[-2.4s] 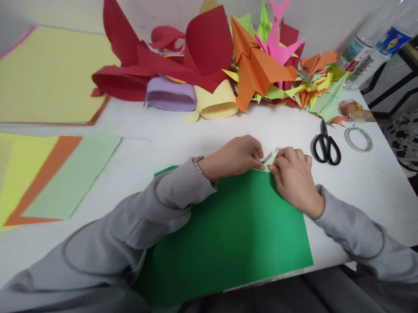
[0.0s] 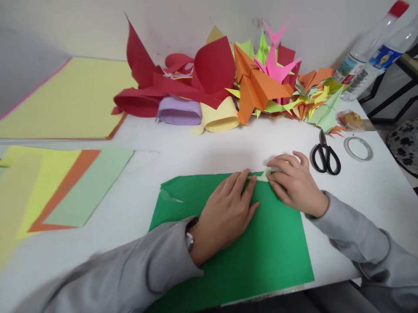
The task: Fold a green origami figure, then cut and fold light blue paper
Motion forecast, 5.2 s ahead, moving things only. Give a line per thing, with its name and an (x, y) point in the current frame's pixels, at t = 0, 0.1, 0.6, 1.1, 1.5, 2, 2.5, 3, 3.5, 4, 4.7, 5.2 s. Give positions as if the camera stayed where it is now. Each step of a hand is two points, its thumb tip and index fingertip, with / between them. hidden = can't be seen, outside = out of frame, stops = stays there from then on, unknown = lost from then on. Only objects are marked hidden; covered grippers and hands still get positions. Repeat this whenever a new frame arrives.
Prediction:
left hand: (258, 201)/(255, 179) (257, 201)/(255, 180) (258, 202)/(257, 181) (262, 203)/(263, 189) (260, 203)/(260, 184) (246, 187)/(251, 180) (251, 173)/(251, 179) (252, 171)/(248, 178) (250, 173)/(244, 178) (252, 182)/(254, 177) (258, 178)/(251, 181) (255, 182)/(252, 183)

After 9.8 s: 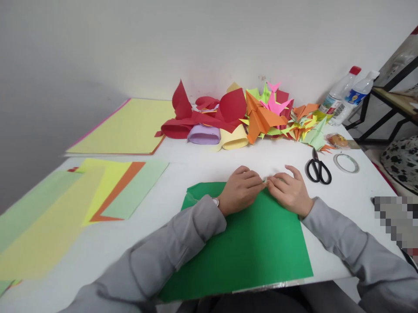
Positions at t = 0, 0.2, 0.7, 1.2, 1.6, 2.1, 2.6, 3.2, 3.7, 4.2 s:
left hand: (264, 185)/(260, 192) (265, 186)/(259, 191) (263, 184)/(258, 189) (262, 184)/(258, 188) (263, 184)/(255, 189) (263, 185)/(254, 189) (261, 184)/(254, 189) (260, 184)/(256, 184) (260, 183)/(256, 188) (265, 189)/(262, 185)
right hand: (269, 184)/(268, 187) (271, 183)/(268, 187) (274, 180)/(271, 183) (277, 180)/(271, 182) (277, 180)/(271, 182) (277, 179)/(271, 182) (279, 177)/(272, 181) (281, 178)/(274, 180) (280, 177)/(274, 179) (280, 181)/(275, 183)

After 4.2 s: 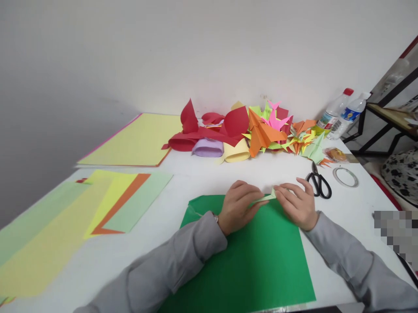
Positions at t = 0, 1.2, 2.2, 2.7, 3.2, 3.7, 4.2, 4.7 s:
light green origami figure: (271, 196) (280, 208) (279, 204) (280, 200) (281, 197) (284, 193) (284, 192) (286, 190)
left hand: (265, 203)/(263, 199) (279, 220)/(267, 232) (280, 219)/(264, 223) (279, 217)/(263, 220) (275, 213)/(259, 218) (274, 208)/(266, 216) (271, 207)/(268, 214) (269, 205)/(265, 213)
right hand: (280, 195)/(275, 197) (267, 218)/(269, 232) (272, 204)/(287, 216) (279, 195)/(294, 209) (282, 189)/(296, 204) (286, 184)/(299, 201) (287, 183)/(299, 200) (289, 180)/(301, 198)

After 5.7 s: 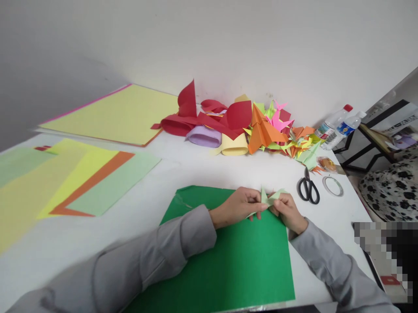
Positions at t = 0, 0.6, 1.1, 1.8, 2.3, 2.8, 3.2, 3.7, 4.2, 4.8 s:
light green origami figure: (268, 200) (265, 204) (264, 205) (271, 216) (269, 203) (269, 206) (270, 209) (270, 211) (270, 208) (266, 211)
left hand: (271, 209)/(260, 212) (272, 213)/(268, 214) (272, 212)/(261, 217) (270, 221)/(258, 223) (274, 203)/(270, 201) (271, 204)/(265, 210) (274, 206)/(264, 215) (275, 211)/(266, 215) (276, 210)/(267, 213) (274, 215)/(265, 196)
right hand: (272, 202)/(276, 216) (267, 200)/(275, 215) (264, 208)/(269, 208) (265, 209)/(270, 208) (273, 196)/(277, 199) (270, 200)/(272, 202) (268, 203)/(273, 210) (275, 198)/(272, 209) (277, 194)/(272, 206) (264, 210)/(275, 219)

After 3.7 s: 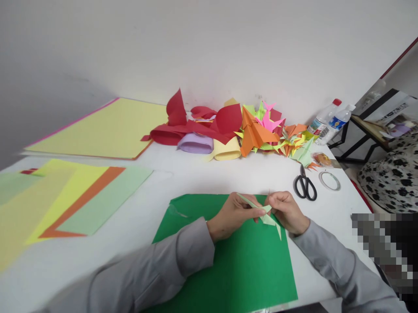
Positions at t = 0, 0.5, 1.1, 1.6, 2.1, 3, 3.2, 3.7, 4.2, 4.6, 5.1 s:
light green origami figure: (265, 213) (265, 209) (262, 213) (262, 213) (265, 210) (265, 210) (264, 212) (264, 213) (259, 214) (257, 208) (258, 202)
left hand: (269, 213)/(261, 217) (270, 211)/(263, 215) (269, 216)/(260, 198) (270, 216)/(260, 211) (269, 207)/(254, 219) (272, 212)/(254, 223) (270, 210)/(256, 218) (269, 209)/(252, 221) (267, 203)/(253, 216) (262, 196)/(251, 211) (263, 197)/(252, 208)
right hand: (269, 199)/(268, 210) (271, 195)/(268, 207) (259, 212)/(271, 220) (260, 207)/(271, 220) (267, 197)/(269, 210) (267, 197)/(270, 210) (265, 200)/(267, 213) (269, 194)/(269, 213) (261, 211)/(268, 219) (263, 201)/(268, 215) (265, 201)/(266, 200)

